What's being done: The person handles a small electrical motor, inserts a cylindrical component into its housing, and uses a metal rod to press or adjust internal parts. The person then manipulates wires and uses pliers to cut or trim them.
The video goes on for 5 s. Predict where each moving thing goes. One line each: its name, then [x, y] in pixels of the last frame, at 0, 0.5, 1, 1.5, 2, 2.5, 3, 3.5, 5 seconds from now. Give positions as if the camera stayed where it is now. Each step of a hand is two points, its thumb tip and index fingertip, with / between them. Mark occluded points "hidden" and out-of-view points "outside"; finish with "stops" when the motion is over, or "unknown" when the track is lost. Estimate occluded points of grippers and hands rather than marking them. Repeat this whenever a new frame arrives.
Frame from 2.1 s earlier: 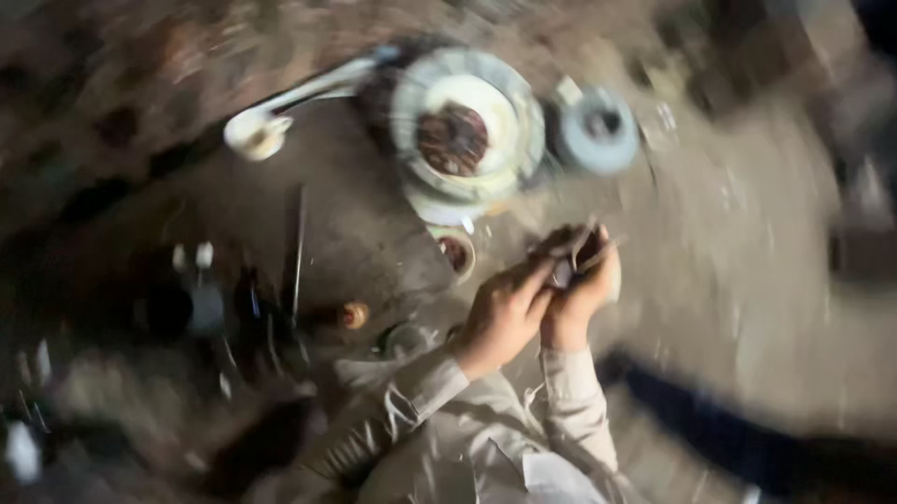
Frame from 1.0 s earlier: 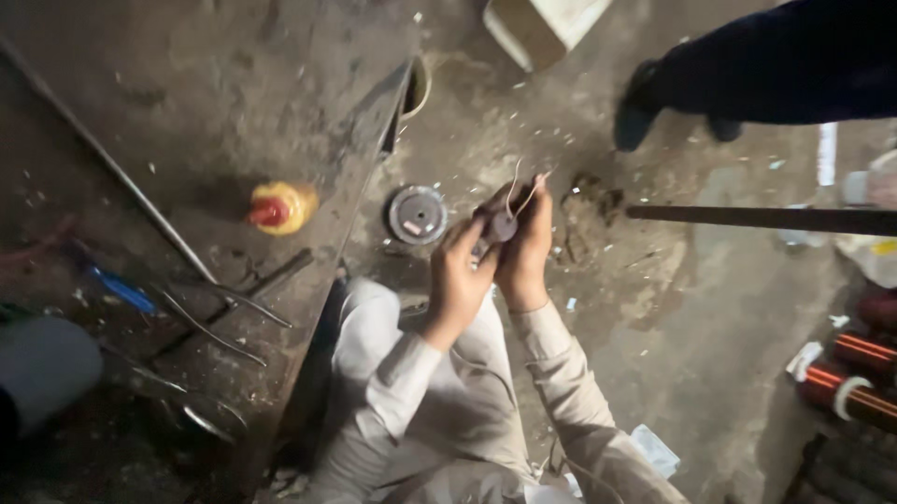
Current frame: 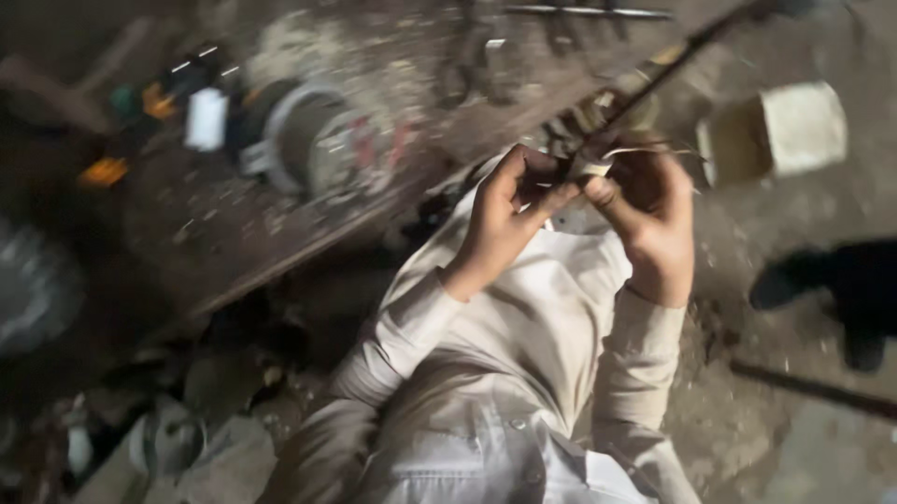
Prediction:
cream capacitor with wire leads: [594, 169] [355, 160] [371, 193] [378, 201] [372, 194] [380, 204] [390, 206] [381, 207] [442, 223]
grey electric motor: [320, 140] [322, 135] [349, 155] [350, 164] [349, 158] [356, 165] [337, 166] [341, 175] [330, 171]
left hand: [577, 187]/[561, 164] [352, 198]/[307, 168] [376, 230]/[332, 197] [387, 231]/[340, 201] [397, 218]/[341, 201] [405, 229]/[346, 211] [388, 223]/[370, 182] [381, 236]/[359, 174] [353, 254]/[353, 232]
right hand: [589, 182]/[608, 139] [361, 171]/[360, 118] [377, 217]/[378, 168] [417, 213]/[385, 177] [387, 214]/[382, 170] [386, 230]/[390, 184] [411, 240]/[387, 159] [395, 233]/[394, 162] [428, 238]/[425, 209]

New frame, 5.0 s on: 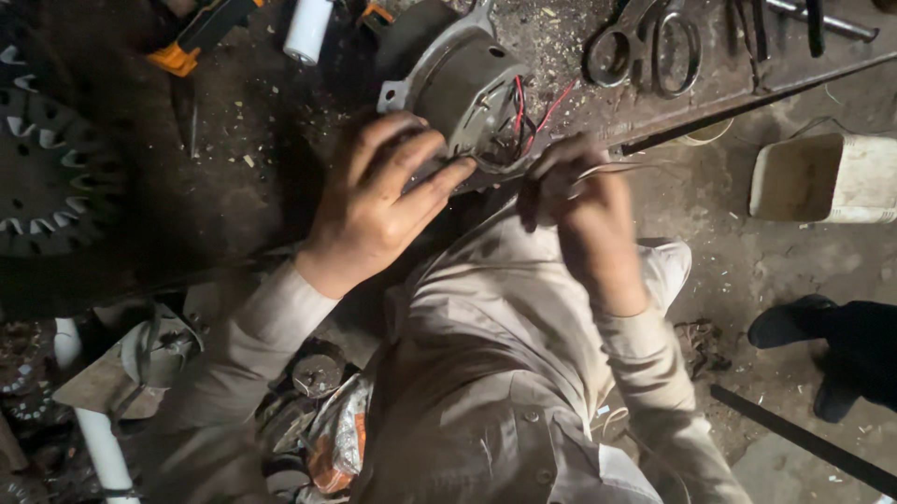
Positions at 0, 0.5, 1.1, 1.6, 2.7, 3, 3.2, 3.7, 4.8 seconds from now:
cream capacitor with wire leads: [561, 182] [552, 180] [543, 195] [549, 194] [501, 132] [501, 137] [502, 138] [495, 153] [465, 215]
left hand: [445, 190]/[460, 166] [460, 170]/[459, 164] [462, 176]/[450, 173] [455, 190]/[457, 194] [479, 167]/[478, 153] [477, 176]/[444, 169] [496, 242]/[481, 207] [474, 196]/[472, 195] [442, 221]/[443, 193]
right hand: [538, 194]/[545, 160] [516, 172]/[532, 153] [529, 185]/[526, 157] [537, 196]/[542, 149] [508, 116]/[549, 71] [518, 141]/[536, 110] [526, 167]/[516, 121] [517, 130]/[533, 107] [470, 234]/[479, 207]

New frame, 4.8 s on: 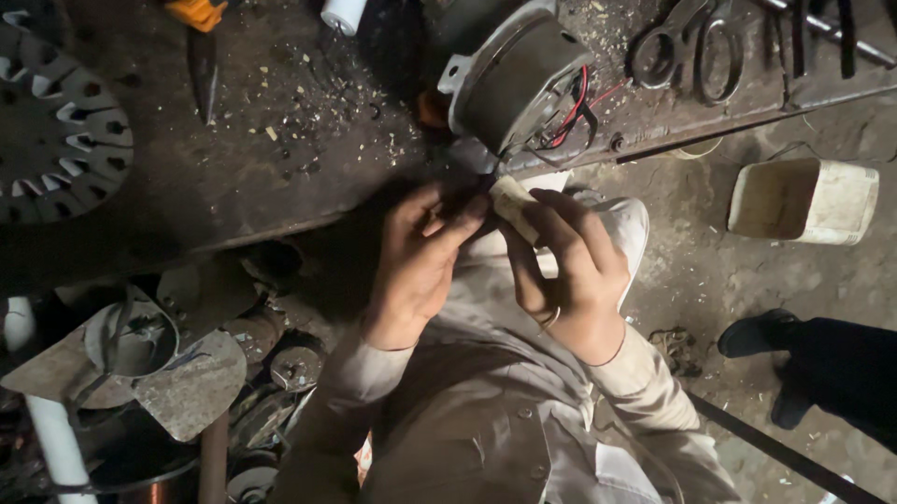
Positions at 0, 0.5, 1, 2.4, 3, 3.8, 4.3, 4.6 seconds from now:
cream capacitor with wire leads: [516, 206] [524, 208] [524, 206] [523, 182] [526, 163] [522, 144] stops
grey electric motor: [516, 76] [516, 76] [516, 76] [516, 76] [505, 66] [491, 54] stops
left hand: [478, 212]/[480, 183] [478, 209]/[475, 196] [480, 220]/[471, 193] [491, 190]/[492, 169] [494, 195]/[515, 145] [481, 177]/[501, 134] [475, 181]/[491, 132] [479, 171]/[504, 125]
right hand: [515, 227]/[537, 199] [509, 221]/[543, 194] [515, 218]/[539, 191] [516, 220]/[549, 160] [508, 191]/[557, 162] [494, 190]/[552, 126] [493, 178]/[542, 138] [491, 176]/[541, 124]

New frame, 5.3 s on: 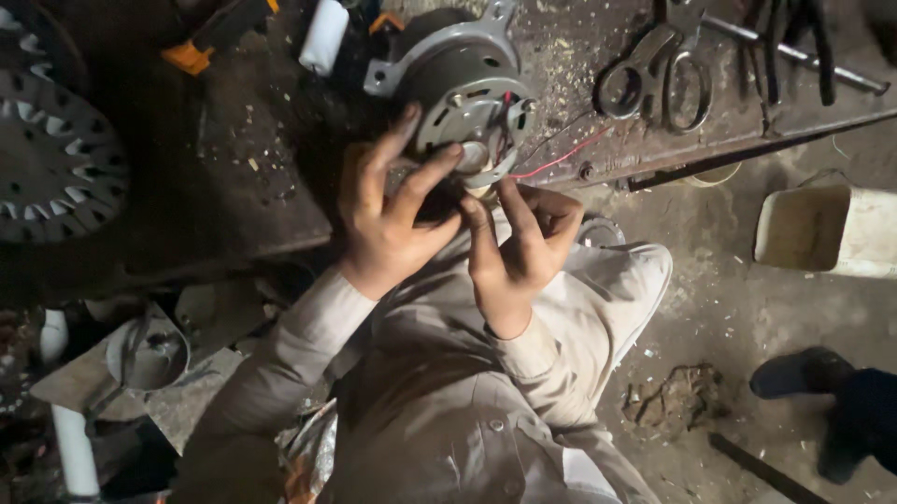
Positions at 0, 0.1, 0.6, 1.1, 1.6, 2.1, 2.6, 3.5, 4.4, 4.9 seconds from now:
cream capacitor with wire leads: [475, 168] [474, 166] [470, 175] [472, 176] [479, 177] [506, 163] [511, 174] stops
grey electric motor: [460, 91] [459, 89] [458, 86] [474, 94] [477, 91] [482, 89] [473, 99] [473, 99] [471, 104] [466, 107]
metal T-handle socket wrench: [796, 56] [796, 56] [796, 56] [796, 56] [796, 56] [796, 56] [796, 56] hidden hidden [757, 232]
white plastic cylinder: [324, 36] [324, 36] [324, 36] [324, 36] [324, 36] [324, 36] [324, 36] hidden [298, 29] [301, 29]
left hand: [465, 197]/[458, 149] [459, 198]/[454, 148] [466, 199]/[450, 140] [471, 207]/[457, 145] [469, 195]/[464, 148] [439, 196]/[415, 140] [437, 137]/[398, 86] [374, 65]/[410, 41] [386, 58]/[421, 39] [382, 68]/[409, 44]
right hand: [467, 206]/[508, 188] [465, 201]/[513, 177] [484, 209]/[496, 123] [483, 198]/[516, 151] [481, 214]/[517, 147] [528, 180]/[525, 139] [726, 125]/[747, 99] unknown

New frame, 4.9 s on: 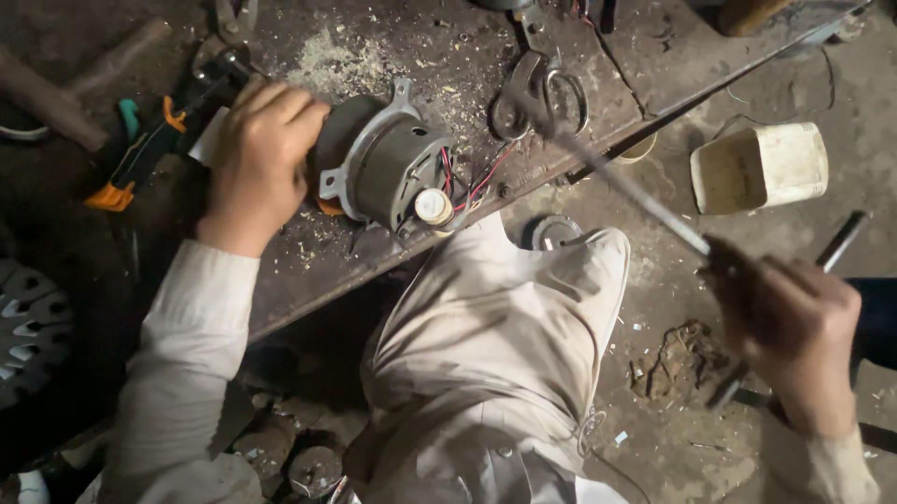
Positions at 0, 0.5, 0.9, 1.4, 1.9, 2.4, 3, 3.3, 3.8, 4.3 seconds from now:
cream capacitor with wire leads: [436, 210] [436, 210] [436, 210] [436, 210] [436, 210] [436, 210] [436, 210] [436, 210] [436, 210] [438, 192]
grey electric motor: [383, 162] [380, 161] [382, 158] [378, 162] [330, 171] [313, 166] [333, 171] [328, 168] [366, 165] [378, 153]
metal T-handle socket wrench: [648, 204] [619, 239] [623, 224] [640, 257] [610, 234] [629, 244] [583, 246] [582, 251] [612, 258] [618, 217]
left hand: [299, 148]/[316, 122] [309, 160]/[332, 129] [301, 151]/[327, 116] [295, 148]/[316, 110] [286, 171]/[286, 149] [271, 177]/[277, 148] [289, 182]/[293, 151] [282, 179]/[285, 155] [284, 173]/[290, 162] [277, 149]/[293, 138]
right hand: [719, 265]/[724, 241] [706, 305]/[695, 262] [743, 301]/[719, 249] [859, 262]/[813, 246] [849, 343]/[830, 298] [762, 350]/[837, 290] [764, 348]/[736, 329] [759, 389]/[786, 337] [762, 332]/[802, 302] [780, 316]/[734, 319]

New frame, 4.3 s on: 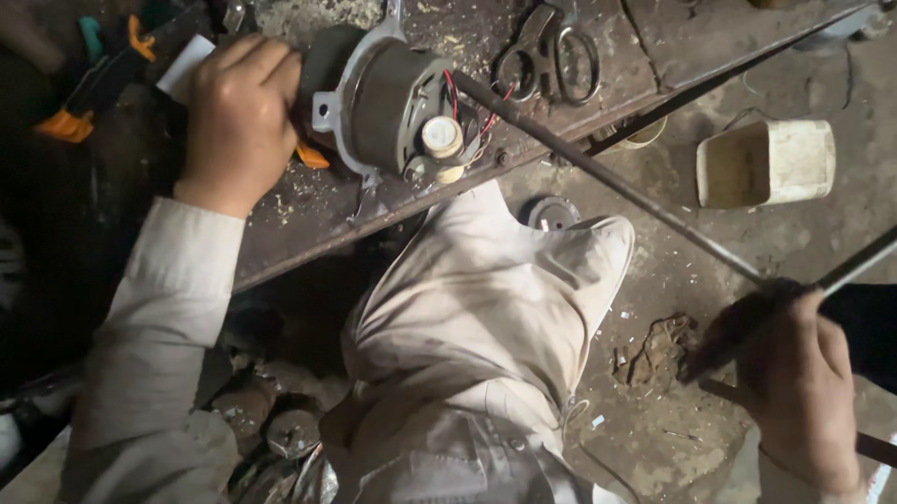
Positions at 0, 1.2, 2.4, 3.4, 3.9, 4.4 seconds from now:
cream capacitor with wire leads: [444, 146] [441, 151] [436, 182] hidden hidden [494, 105]
grey electric motor: [381, 104] [376, 109] [388, 118] hidden hidden [461, 45]
metal T-handle socket wrench: [631, 190] [625, 180] [552, 238] [594, 188] stops
left hand: [272, 89]/[290, 78] [268, 88]/[296, 45] [273, 45]/[271, 15] unknown
right hand: [791, 303]/[741, 304] [742, 252]/[772, 211] [652, 355]/[654, 313] [672, 313]/[713, 280] [666, 303]/[680, 279] [660, 303]/[673, 274]

